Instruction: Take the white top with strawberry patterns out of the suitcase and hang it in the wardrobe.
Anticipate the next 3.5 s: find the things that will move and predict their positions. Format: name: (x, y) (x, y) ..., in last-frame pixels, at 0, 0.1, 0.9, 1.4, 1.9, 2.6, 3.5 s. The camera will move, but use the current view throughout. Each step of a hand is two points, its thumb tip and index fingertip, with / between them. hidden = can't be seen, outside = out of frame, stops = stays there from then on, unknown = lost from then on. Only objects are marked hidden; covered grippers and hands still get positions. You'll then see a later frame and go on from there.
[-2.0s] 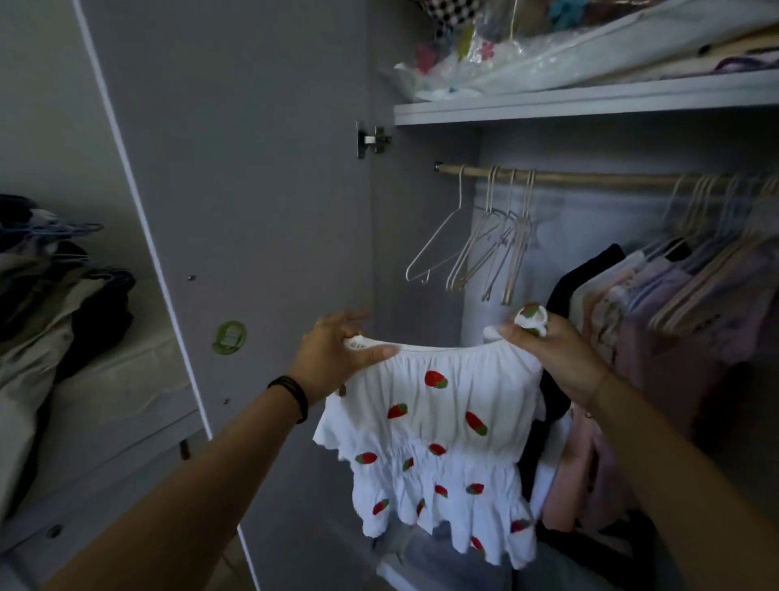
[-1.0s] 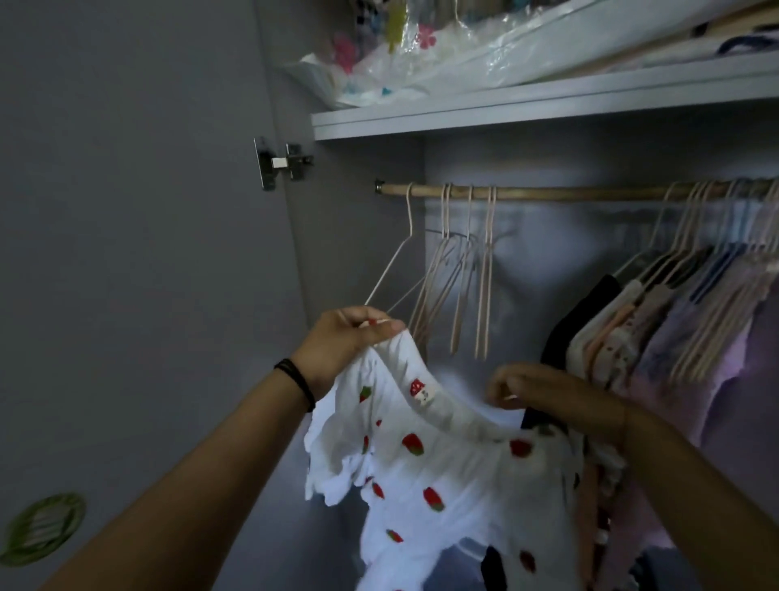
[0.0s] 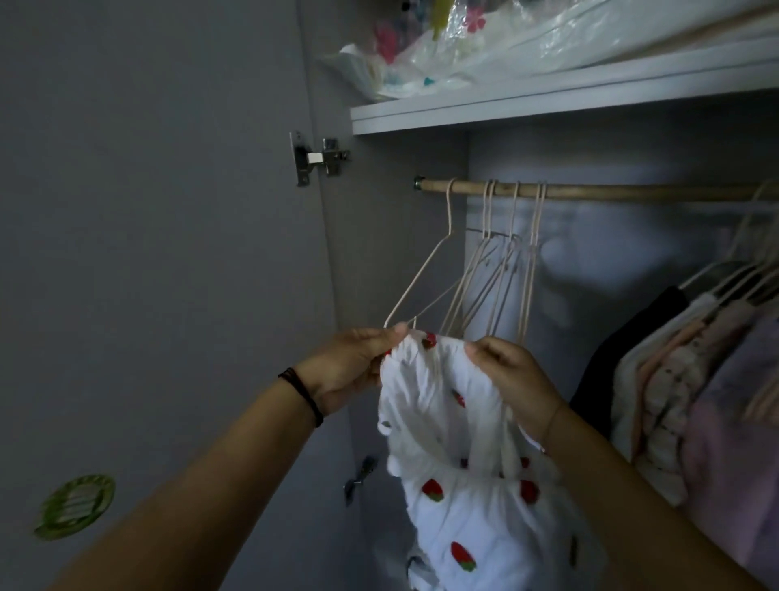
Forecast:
white strawberry-print top: (469, 481) (458, 464) (432, 425) (417, 467) (434, 540) (449, 551) outside
pale pink hanger: (529, 274) (529, 274) (538, 285) (565, 384) (573, 378) (514, 431) (521, 488)
left hand: (409, 329)/(423, 349) (420, 318)/(437, 344) (438, 306)/(433, 334) (437, 322)/(444, 341) (446, 344)/(451, 361) (425, 333)/(439, 350) (435, 409)/(404, 426)
right hand: (464, 345)/(467, 368) (476, 344)/(476, 365) (536, 265)/(529, 273) (557, 336)/(553, 316) (659, 367)/(615, 369) (588, 463)/(556, 476) (498, 436)/(499, 451)

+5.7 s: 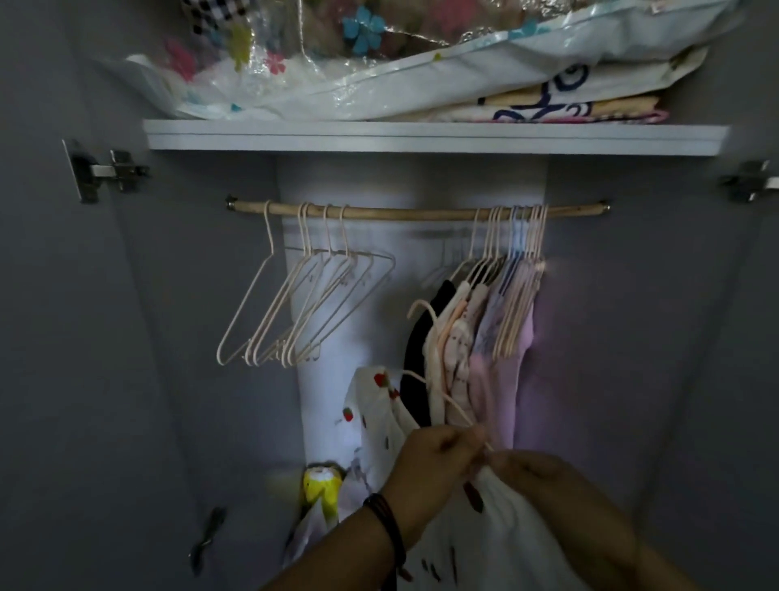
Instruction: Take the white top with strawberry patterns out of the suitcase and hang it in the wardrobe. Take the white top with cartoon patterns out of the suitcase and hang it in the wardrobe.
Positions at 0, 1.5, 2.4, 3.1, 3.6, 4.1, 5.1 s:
white strawberry-print top: (456, 512) (396, 356) (470, 371) (395, 416) stops
pale pink hanger: (438, 390) (430, 249) (478, 270) (447, 270) hidden hidden hidden
left hand: (481, 424)/(494, 455) (429, 276)/(434, 276) (486, 299)/(478, 286) (360, 369)/(358, 352) outside unknown
right hand: (494, 456)/(485, 467) (415, 288)/(401, 305) (482, 322)/(484, 325) (399, 340)/(404, 330) (221, 555)/(239, 504) outside outside

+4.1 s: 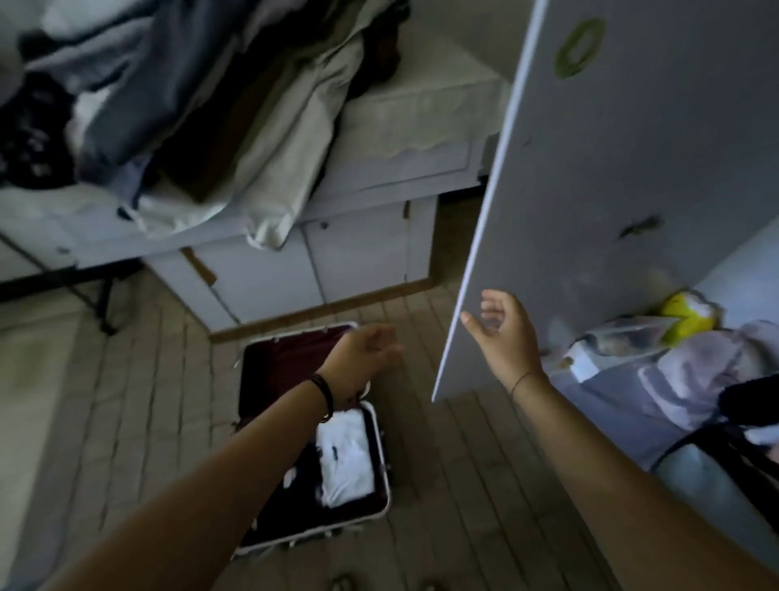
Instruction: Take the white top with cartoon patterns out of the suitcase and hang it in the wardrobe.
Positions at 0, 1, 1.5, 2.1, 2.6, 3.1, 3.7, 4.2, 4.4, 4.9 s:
white cartoon cat T-shirt: (346, 457) (346, 457) (344, 457) (330, 448) (285, 435) (192, 397) (183, 347) (525, 247) (581, 260) (734, 293)
left hand: (396, 353)/(392, 333) (312, 471)/(309, 468) (336, 459)/(330, 455) (318, 439)/(324, 441) (270, 415)/(272, 421) (202, 356)/(209, 362) (215, 255)/(215, 268) (344, 144)/(354, 151) (449, 46)/(470, 39) outside/(775, 2)
right hand: (462, 315)/(479, 296) (341, 452)/(352, 441) (348, 449)/(364, 437) (330, 433)/(327, 431) (295, 412)/(290, 413) (252, 357)/(237, 364) (223, 253)/(227, 241) (674, 17)/(613, 76) outside outside

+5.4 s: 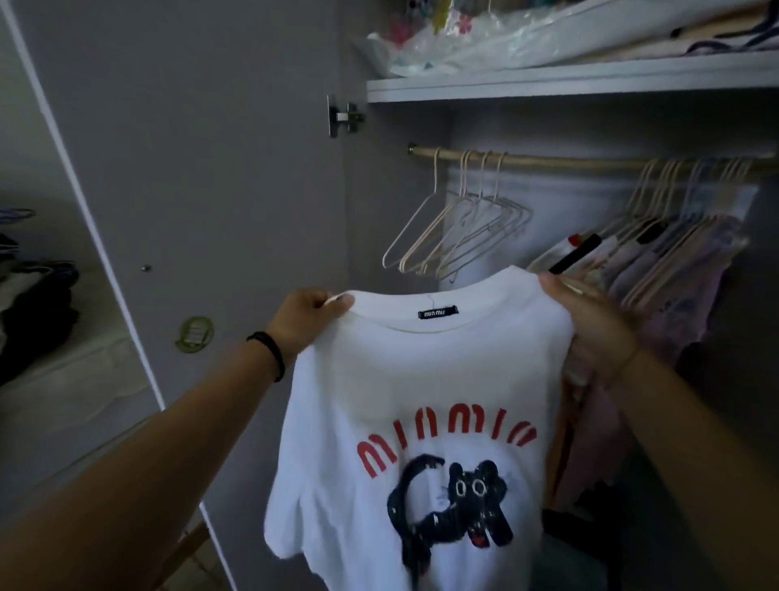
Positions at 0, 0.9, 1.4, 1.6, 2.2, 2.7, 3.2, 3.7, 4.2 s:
white cartoon cat T-shirt: (426, 439) (413, 312) (419, 308) (423, 312) (434, 351) (450, 397) (463, 381) (470, 383) (487, 384)
pale pink hanger: (487, 232) (487, 232) (499, 238) (501, 244) (543, 280) (604, 242) (506, 323) (512, 323) (517, 333)
left hand: (352, 297)/(326, 316) (435, 210)/(434, 228) (426, 208)/(427, 230) (433, 213)/(437, 234) (465, 245)/(456, 270) (477, 269)/(459, 286) (428, 228)/(435, 252) (415, 240)/(416, 264) (415, 238)/(420, 256)
right hand: (535, 268)/(520, 277) (477, 222)/(469, 226) (492, 210)/(483, 201) (492, 211)/(484, 204) (593, 254)/(565, 278) (664, 230)/(648, 255) (558, 320)/(558, 352) (563, 318)/(567, 349) (564, 323)/(576, 354)

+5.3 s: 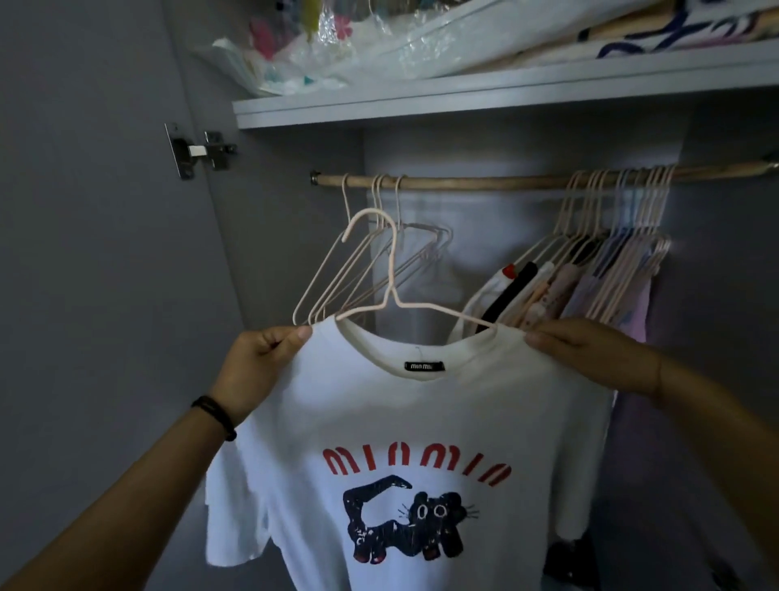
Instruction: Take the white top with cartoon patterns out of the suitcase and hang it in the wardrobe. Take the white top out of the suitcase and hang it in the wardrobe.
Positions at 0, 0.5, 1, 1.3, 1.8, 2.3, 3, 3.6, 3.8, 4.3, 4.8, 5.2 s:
white cartoon cat T-shirt: (414, 469) (452, 461) (490, 504) (465, 482) (418, 386) (450, 357) (469, 381) (451, 457) stops
pale pink hanger: (396, 311) (427, 314) (459, 336) (438, 294) (448, 228) (482, 227) (528, 237) (524, 249) hidden hidden hidden hidden
left hand: (307, 327)/(316, 349) (328, 334)/(331, 357) (468, 365)/(488, 378) (473, 325)/(485, 342) (457, 249)/(474, 249) (491, 246)/(503, 254) (518, 265)/(527, 270) (412, 314)/(418, 307) (334, 390)/(340, 377) outside unknown
right hand: (522, 338)/(520, 358) (534, 321)/(542, 352) (538, 403)/(509, 407) (464, 359)/(445, 363) (433, 304)/(439, 329) (476, 272)/(462, 281) (492, 310)/(498, 295) (422, 339)/(431, 330) (356, 387)/(365, 369) outside unknown

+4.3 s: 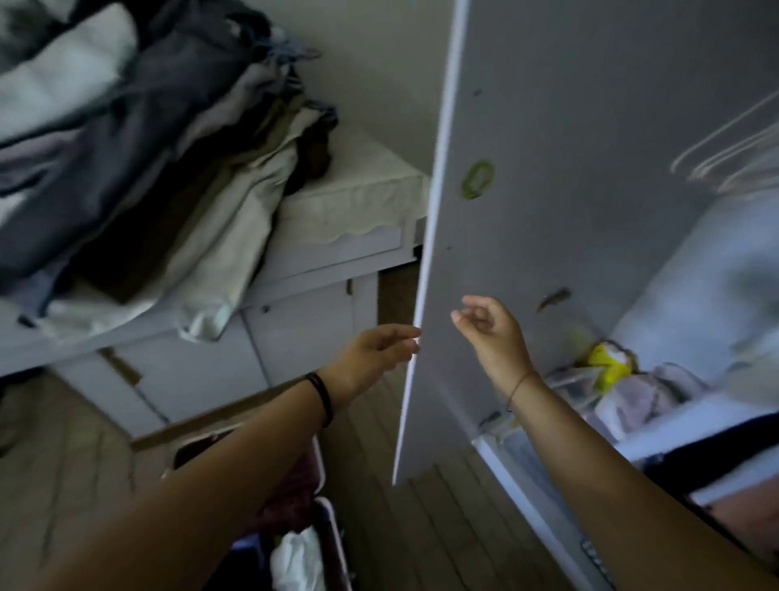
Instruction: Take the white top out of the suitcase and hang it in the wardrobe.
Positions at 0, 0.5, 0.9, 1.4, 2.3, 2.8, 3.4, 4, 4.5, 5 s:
plain white top: (296, 561) (296, 561) (296, 561) (295, 582) (242, 555) (107, 560) outside (188, 521) (530, 470) (757, 393)
left hand: (413, 343)/(422, 333) (156, 510)/(169, 500) outside/(214, 587) (286, 576)/(286, 581) (233, 531)/(234, 522) (145, 474)/(165, 476) outside (51, 372)/(61, 385) (438, 272)/(428, 288) (716, 199)/(714, 217)
right hand: (452, 314)/(460, 303) (241, 467)/(248, 460) (258, 541)/(266, 530) (300, 578)/(315, 557) (239, 536)/(244, 526) (110, 455)/(144, 405) (12, 405)/(140, 411) (383, 379)/(390, 394) (720, 334)/outside outside

